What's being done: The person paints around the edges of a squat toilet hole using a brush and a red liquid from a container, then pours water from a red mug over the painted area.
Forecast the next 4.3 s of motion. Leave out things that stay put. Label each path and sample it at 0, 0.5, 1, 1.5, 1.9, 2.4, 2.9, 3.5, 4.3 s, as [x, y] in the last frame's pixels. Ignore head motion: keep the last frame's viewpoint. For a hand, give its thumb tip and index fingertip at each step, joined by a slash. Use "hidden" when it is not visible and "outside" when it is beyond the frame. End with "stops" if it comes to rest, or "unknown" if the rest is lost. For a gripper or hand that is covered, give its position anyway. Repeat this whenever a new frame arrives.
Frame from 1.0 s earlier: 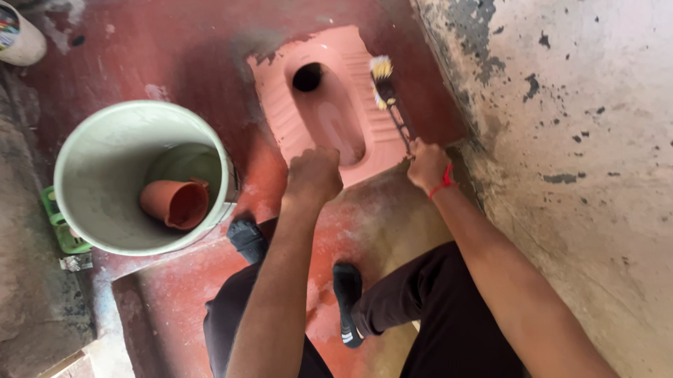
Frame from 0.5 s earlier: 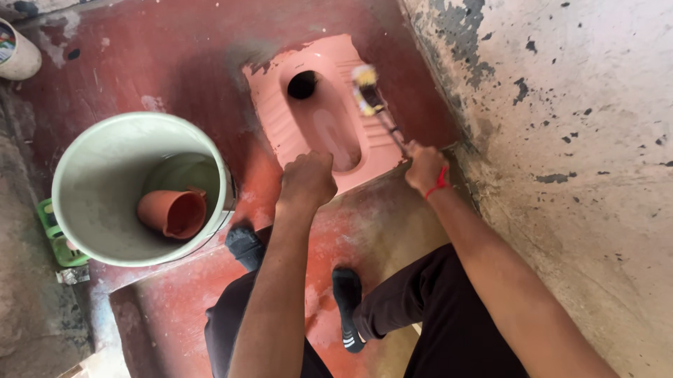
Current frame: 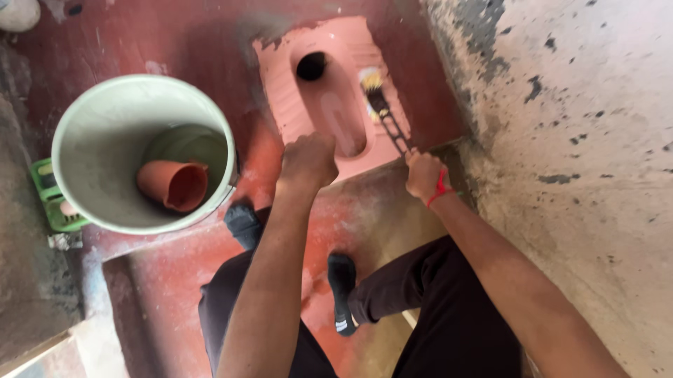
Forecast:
black-handled scrub brush with yellow and white bristles: [385, 113] [389, 135] [391, 138] [396, 128] [380, 138] [414, 131] [381, 143] [398, 143] [392, 140]
left hand: [322, 165]/[328, 155] [343, 175]/[339, 167] [345, 153]/[327, 171] [339, 171]/[335, 164] [339, 171]/[336, 165] [343, 167]/[334, 166] [343, 168]/[336, 164] [344, 167]/[334, 164] [340, 169]/[330, 166]
right hand: [419, 175]/[416, 157] [420, 192]/[414, 174] [427, 193]/[418, 169] [418, 186]/[416, 168] [409, 188]/[410, 172] [417, 181]/[423, 180] [408, 188]/[411, 175] [419, 191]/[422, 181] [414, 189]/[418, 176]

